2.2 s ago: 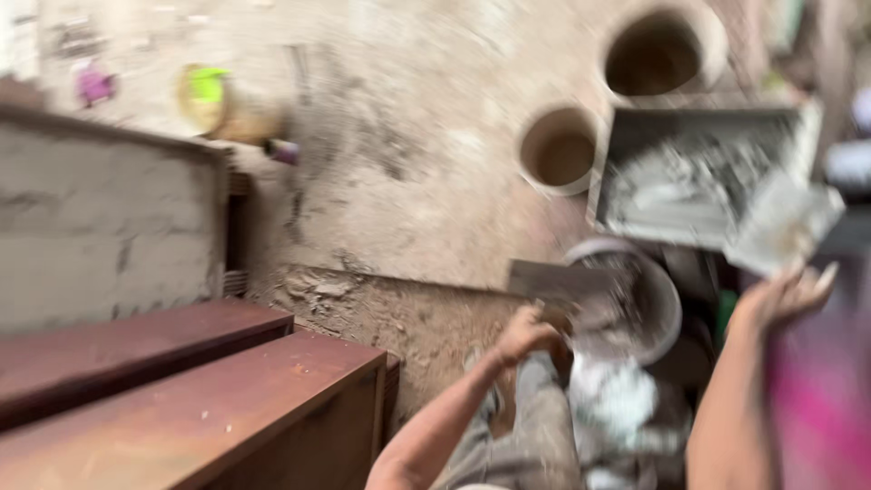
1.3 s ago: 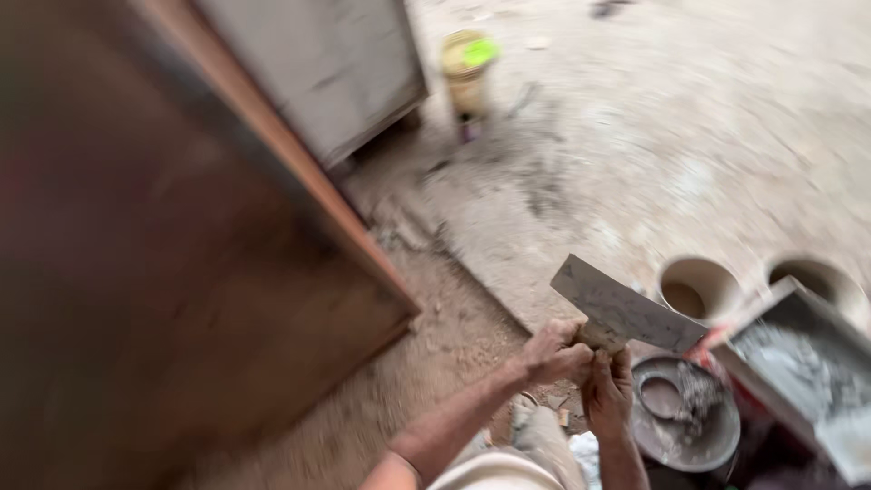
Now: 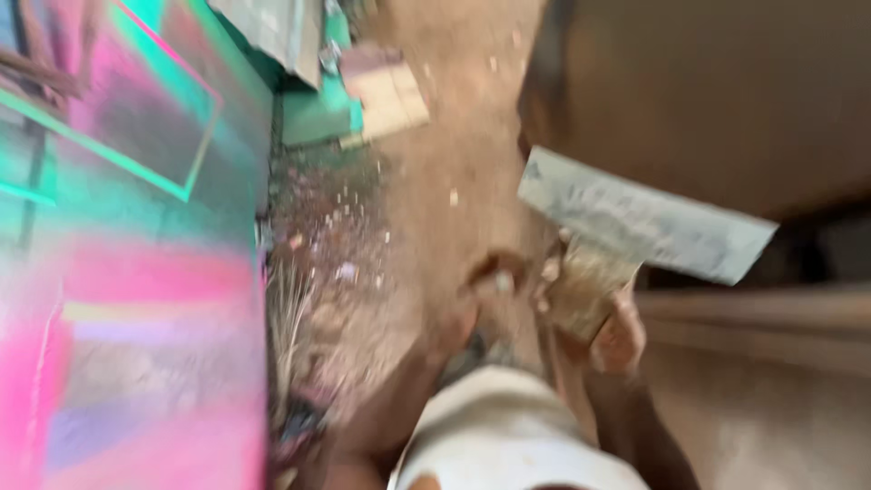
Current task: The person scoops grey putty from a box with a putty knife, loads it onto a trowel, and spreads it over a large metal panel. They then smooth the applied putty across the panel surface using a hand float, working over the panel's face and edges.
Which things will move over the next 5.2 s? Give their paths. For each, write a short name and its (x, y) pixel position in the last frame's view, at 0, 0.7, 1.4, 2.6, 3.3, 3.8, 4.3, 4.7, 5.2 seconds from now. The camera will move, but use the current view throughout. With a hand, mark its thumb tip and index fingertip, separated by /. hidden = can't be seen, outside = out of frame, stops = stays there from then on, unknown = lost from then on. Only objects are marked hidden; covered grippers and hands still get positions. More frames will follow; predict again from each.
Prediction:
wide putty knife: (626, 234) outside outside outside outside outside outside outside outside
small dark metal piece: (498, 276) outside outside hidden outside outside outside outside outside
left hand: (485, 286)/(505, 258) outside outside outside outside outside outside outside outside
right hand: (617, 303)/(589, 252) outside outside outside outside outside outside outside outside

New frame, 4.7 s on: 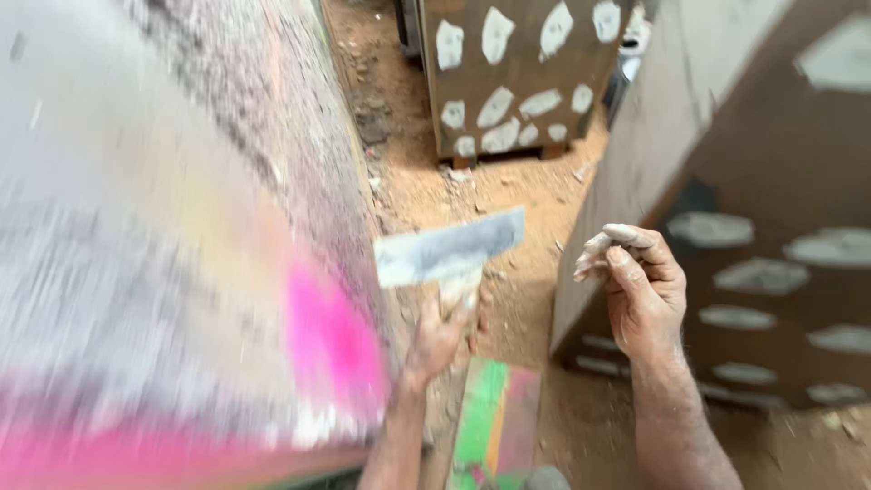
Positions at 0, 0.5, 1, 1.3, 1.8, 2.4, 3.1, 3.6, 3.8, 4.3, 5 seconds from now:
wide putty knife: (453, 256) (439, 171) (473, 90) (516, 81) (572, 94) (567, 157) (565, 181) (585, 147) (604, 111) (599, 98) (527, 164)
wooden-handled hammer: hidden hidden (600, 163) (600, 163) (600, 163) (600, 163) (601, 162) (633, 180) (624, 170) (566, 159) (569, 261)
small dark metal piece: (612, 245) (529, 97) (577, 93) (604, 121) (620, 93) (602, 173) hidden hidden hidden hidden hidden
left hand: (472, 301)/(483, 290) (453, 191)/(463, 192) (482, 104)/(491, 110) (518, 87)/(525, 96) (568, 100)/(569, 109) (566, 158)/(566, 164) (568, 176)/(561, 187) (587, 146)/(588, 153) (607, 116)/(613, 119) (587, 98)/(593, 112) (517, 163)/(522, 173)
right hand: (618, 253)/(611, 232) (533, 99)/(525, 91) (578, 93)/(573, 93) (602, 120)/(599, 122) (616, 91)/(618, 95) (599, 171)/(602, 169) (585, 168)/(591, 177) (606, 179)/(604, 186) (624, 173)/(621, 182) (566, 173)/(563, 176) (560, 259)/(558, 268)

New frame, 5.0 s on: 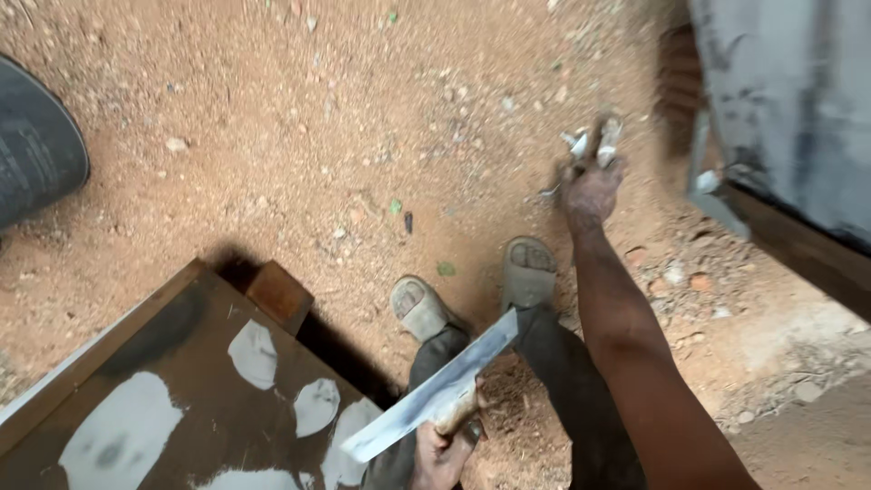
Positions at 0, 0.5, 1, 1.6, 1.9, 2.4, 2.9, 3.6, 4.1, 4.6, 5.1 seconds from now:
wide putty knife: (438, 391) (437, 362) outside outside outside hidden hidden hidden hidden hidden outside
wooden-handled hammer: (593, 152) (580, 195) outside outside outside outside hidden outside outside outside outside
metal cabinet door handle: (570, 152) (557, 167) outside outside outside hidden hidden outside hidden hidden hidden
left hand: (476, 427)/(474, 389) (477, 399)/(473, 365) outside outside outside unknown
right hand: (564, 165)/(584, 159) (554, 173)/(583, 172) (638, 457)/(610, 426) outside outside outside unknown

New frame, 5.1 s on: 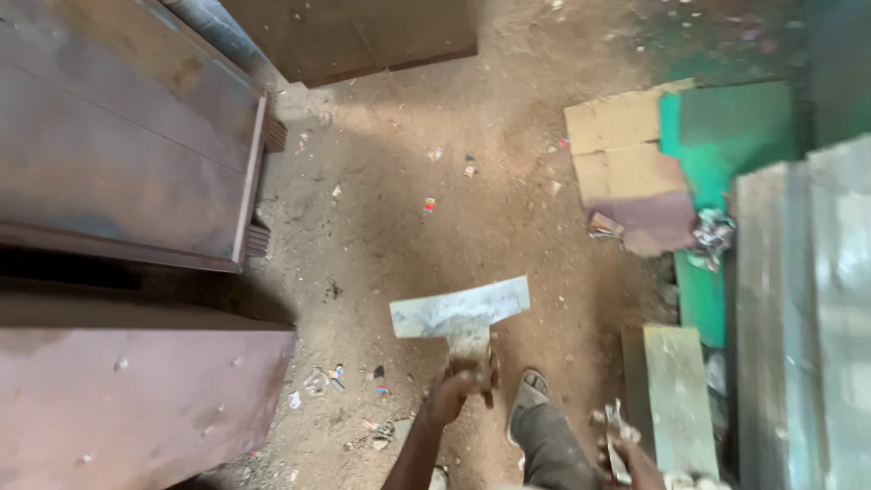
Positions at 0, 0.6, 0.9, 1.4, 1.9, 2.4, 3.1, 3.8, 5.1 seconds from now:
wide putty knife: (461, 314) (504, 93) outside outside outside outside outside outside outside
wooden-handled hammer: (616, 452) (619, 226) (661, 174) outside outside outside outside outside outside
left hand: (475, 381)/(496, 360) (513, 138)/(527, 133) outside outside outside outside outside outside outside
right hand: (617, 435)/(602, 436) (622, 212)/(612, 222) (662, 161)/(645, 170) outside outside outside outside outside outside

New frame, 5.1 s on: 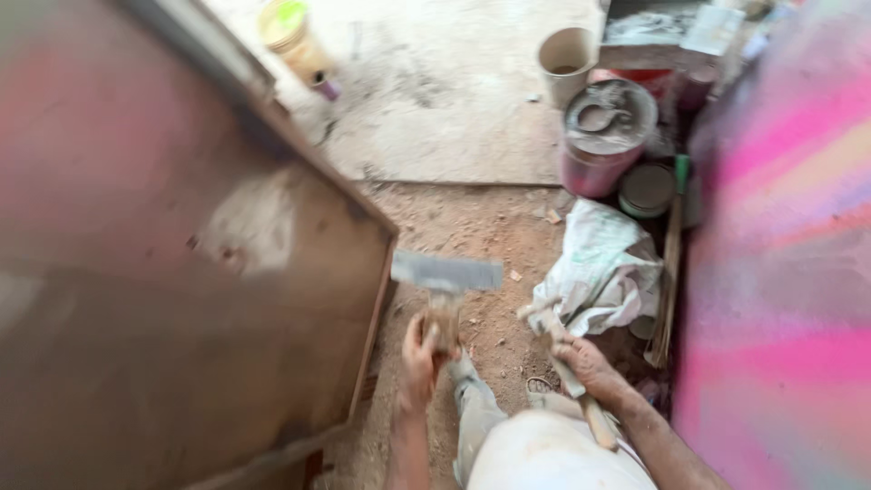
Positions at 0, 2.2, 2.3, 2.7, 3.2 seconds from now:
wide putty knife: (445, 279) (627, 22) (627, 22) hidden hidden
wooden-handled hammer: (569, 372) hidden (588, 210) (535, 275) (442, 391)
metal cabinet door handle: (561, 354) hidden hidden hidden (518, 434)
left hand: (434, 327)/(435, 311) (589, 9)/(572, 17) (577, 65)/(561, 77) (537, 286)/(574, 296) (506, 437)/(518, 450)

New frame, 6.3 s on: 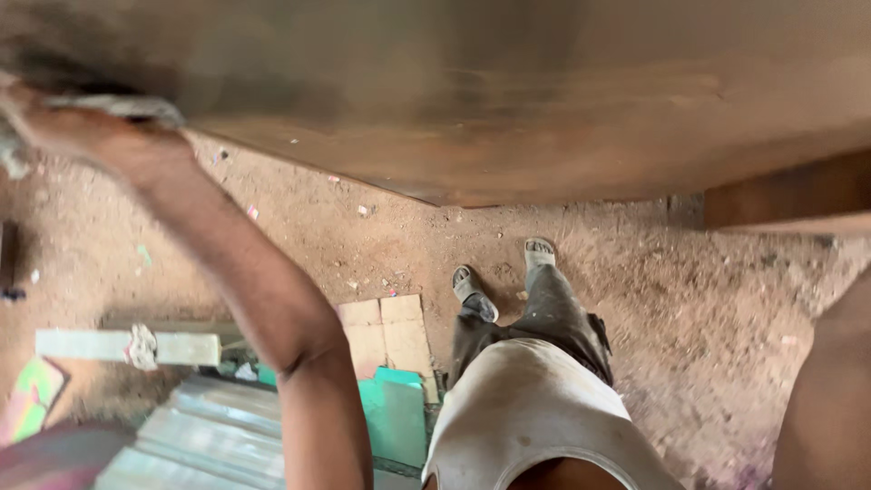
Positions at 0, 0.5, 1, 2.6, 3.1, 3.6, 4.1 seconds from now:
metal cabinet door handle: (95, 109) (156, 127) (104, 49) (115, 195) (38, 169) hidden hidden
large brown metal cabinet: (463, 88) outside outside outside (709, 274) (808, 276) outside
left hand: outside (75, 103)/(73, 30) (24, 12)/outside (21, 176)/(35, 150) outside unknown

